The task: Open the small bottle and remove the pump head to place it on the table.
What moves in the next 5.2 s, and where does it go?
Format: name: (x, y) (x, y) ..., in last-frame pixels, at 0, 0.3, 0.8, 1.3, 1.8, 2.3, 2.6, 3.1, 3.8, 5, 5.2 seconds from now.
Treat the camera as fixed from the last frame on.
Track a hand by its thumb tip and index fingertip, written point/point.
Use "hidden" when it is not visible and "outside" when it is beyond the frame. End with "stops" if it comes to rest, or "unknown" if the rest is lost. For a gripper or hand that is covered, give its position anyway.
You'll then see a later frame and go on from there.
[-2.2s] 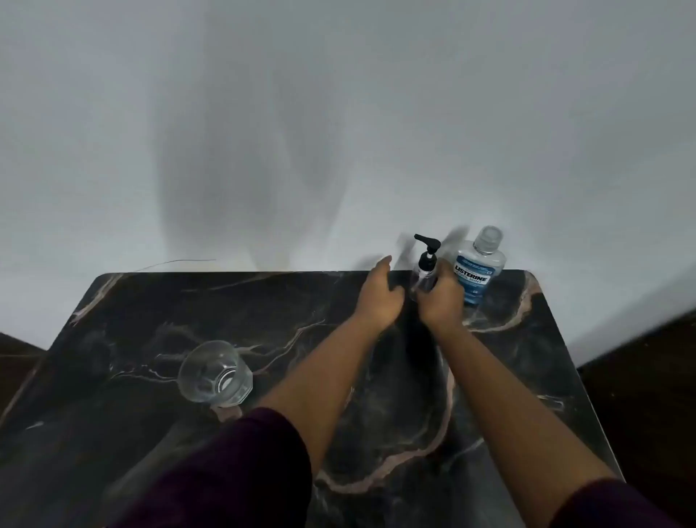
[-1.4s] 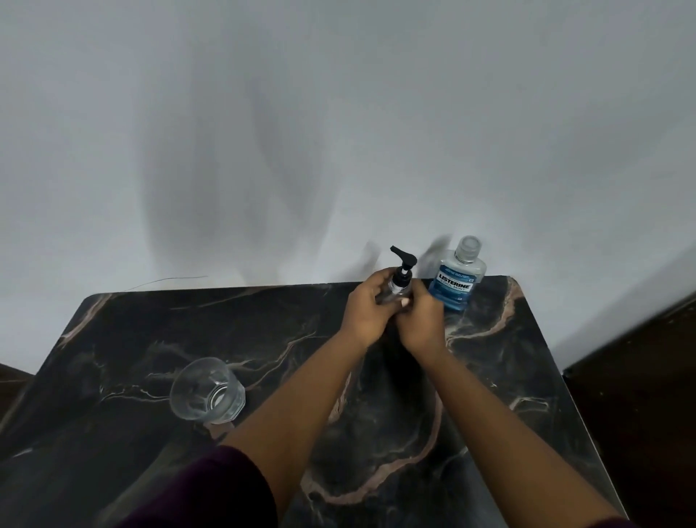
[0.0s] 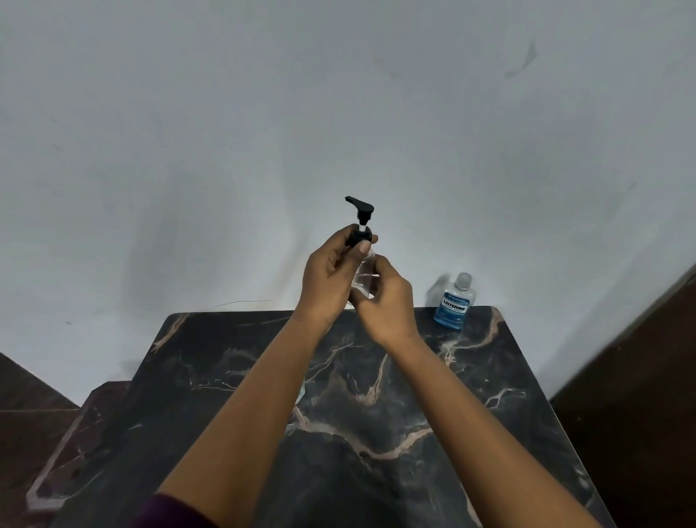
small clear bottle: (364, 274) (357, 280) (360, 282) (357, 286) stops
black pump head with tube: (362, 232) (355, 237) (360, 239) (356, 246) (354, 246) (356, 247) (356, 247) (357, 249) (356, 248) (370, 255) (379, 238)
left hand: (367, 242)/(371, 227) (378, 250)/(353, 223) (362, 251)/(348, 213) (352, 251)/(358, 221) (370, 256)/(349, 226) (360, 264)/(339, 222) (358, 259)/(335, 213) (375, 264)/(345, 212) (376, 293)/(369, 254) (382, 300)/(375, 266) (379, 300)/(370, 261)
right hand: (346, 285)/(355, 263) (341, 289)/(351, 261) (337, 291)/(352, 270) (334, 297)/(350, 276) (337, 298)/(351, 274) (337, 300)/(353, 280) (337, 299)/(354, 278) (339, 299)/(353, 274) (357, 307)/(367, 271) (359, 260)/(371, 241) (365, 244)/(379, 229)

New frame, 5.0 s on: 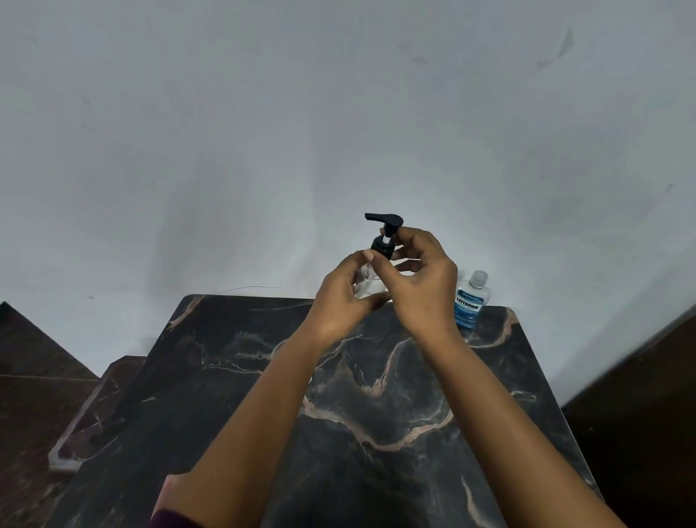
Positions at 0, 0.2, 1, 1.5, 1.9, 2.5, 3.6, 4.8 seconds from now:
small clear bottle: (369, 280) (371, 279) (374, 283) (371, 305) (361, 344) (359, 400) (378, 410) (377, 409)
black pump head with tube: (384, 244) (394, 228) (431, 210) (470, 231) (443, 300) (415, 383) (396, 386) (390, 391)
left hand: (393, 291)/(388, 256) (390, 291)/(384, 251) (394, 298)/(388, 260) (390, 316)/(381, 275) (377, 358)/(369, 321) (372, 422)/(373, 386) (392, 435)/(377, 379) (428, 327)/(430, 315)
right hand: (372, 249)/(385, 230) (379, 232)/(395, 218) (419, 210)/(433, 201) (463, 224)/(470, 225) (443, 297)/(454, 298) (412, 388)/(426, 384) (389, 393)/(404, 379) (445, 366)/(451, 357)

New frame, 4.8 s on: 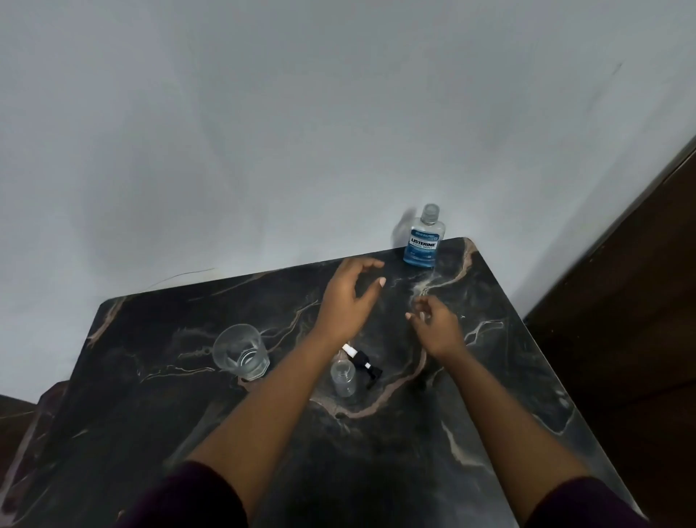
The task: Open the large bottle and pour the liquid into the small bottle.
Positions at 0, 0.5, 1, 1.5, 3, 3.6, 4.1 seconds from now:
Listerine mouthwash bottle: (424, 241) (424, 241) (428, 239) (422, 235) (305, 301) (301, 297) (300, 296)
translucent bottle cap: (431, 212) (431, 212) (429, 214) (427, 206) (265, 245) (277, 233) (263, 234)
left hand: (380, 282)/(380, 267) (414, 239)/(408, 221) (437, 226)/(422, 201) (439, 216)/(430, 200) (303, 239)/(272, 220) (291, 236)/(289, 201) (281, 241)/(273, 202)
right hand: (408, 315)/(414, 304) (429, 254)/(450, 232) (418, 259)/(433, 239) (411, 254)/(415, 239) (283, 321)/(300, 285) (284, 312)/(301, 274) (283, 312)/(294, 271)

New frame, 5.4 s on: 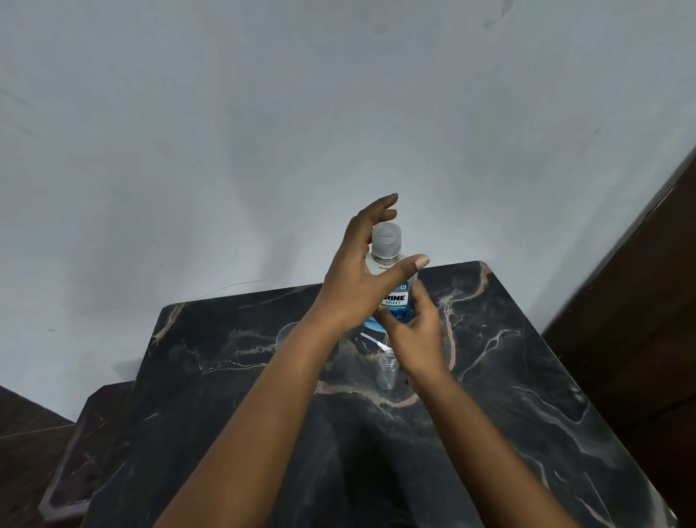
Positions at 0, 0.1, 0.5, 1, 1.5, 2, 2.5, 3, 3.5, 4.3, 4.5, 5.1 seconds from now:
small clear bottle: (387, 370) (387, 370) (387, 370) (387, 370) (387, 370) (387, 370) (387, 370) (387, 370) (387, 370) (387, 370) (387, 369) (387, 271)
Listerine mouthwash bottle: (391, 291) (394, 291) (396, 293) (393, 295) (393, 293) (390, 289) (412, 290) (460, 299) (486, 310) (486, 306) (477, 308) (457, 253)
translucent bottle cap: (386, 237) (391, 237) (397, 237) (392, 239) (392, 237) (383, 221) (343, 235) (434, 415) (455, 402) (450, 400) stops
left hand: (421, 255)/(396, 199) (410, 249)/(402, 202) (408, 248)/(407, 213) (398, 249)/(397, 213) (396, 245)/(394, 205) (398, 232)/(359, 186) (355, 240)/(337, 226) (436, 422)/(440, 401) (456, 405)/(456, 385) (401, 379)/(364, 329) (409, 391)/(383, 341) (414, 283)/(381, 246)
right hand: (370, 300)/(389, 271) (372, 299)/(390, 273) (376, 300)/(396, 273) (372, 303)/(392, 279) (373, 302)/(391, 278) (372, 301)/(389, 276) (395, 301)/(414, 280) (441, 310)/(459, 289) (469, 322)/(486, 303) (472, 318)/(486, 297) (464, 320)/(476, 299) (444, 270)/(455, 244)

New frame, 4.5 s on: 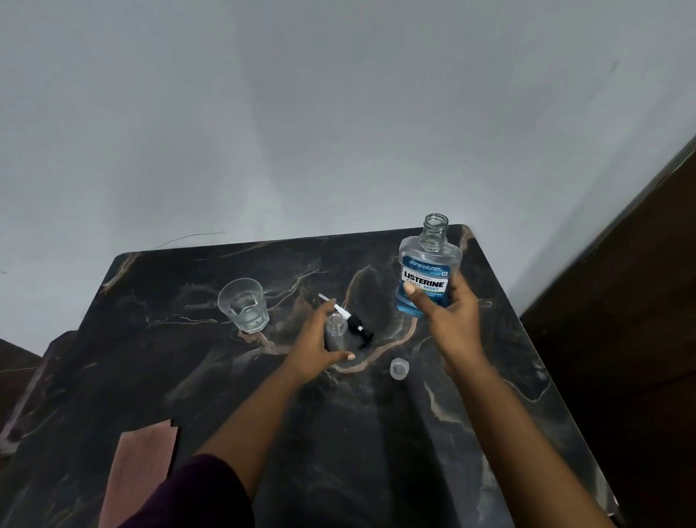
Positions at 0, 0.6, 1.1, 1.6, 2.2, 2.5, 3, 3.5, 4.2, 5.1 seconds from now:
small clear bottle: (336, 333) (311, 222) (246, 180) (246, 187) (255, 192) (253, 191) (257, 191) (253, 196) (265, 200) (262, 196)
Listerine mouthwash bottle: (426, 272) (397, 204) (375, 160) (376, 158) (386, 154) (389, 152) (387, 147) (380, 148) (381, 147) (374, 145)
left hand: (355, 357)/(335, 303) (341, 237)/(307, 191) (283, 216)/(253, 146) (285, 220)/(252, 149) (297, 224)/(261, 151) (299, 223)/(257, 149) (300, 226)/(263, 153) (292, 228)/(260, 156) (297, 232)/(270, 166) (296, 228)/(266, 159)
right hand: (409, 286)/(427, 263) (380, 224)/(397, 193) (363, 193)/(377, 155) (380, 190)/(387, 139) (400, 183)/(402, 131) (404, 178)/(405, 127) (405, 173)/(404, 122) (402, 172)/(396, 121) (409, 169)/(401, 118) (403, 161)/(392, 115)

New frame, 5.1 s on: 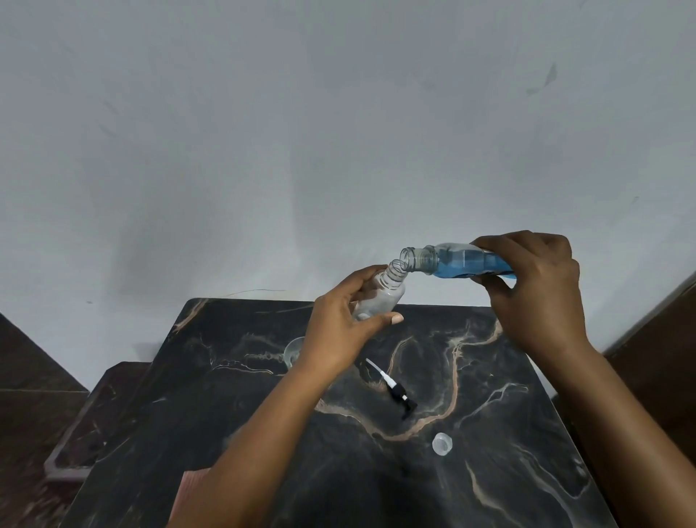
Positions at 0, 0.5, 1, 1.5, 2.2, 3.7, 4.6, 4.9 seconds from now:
right hand: (484, 275)/(480, 245) (483, 275)/(480, 244) (486, 273)/(482, 243) (488, 271)/(482, 241) (489, 268)/(482, 240) (491, 265)/(484, 237) stops

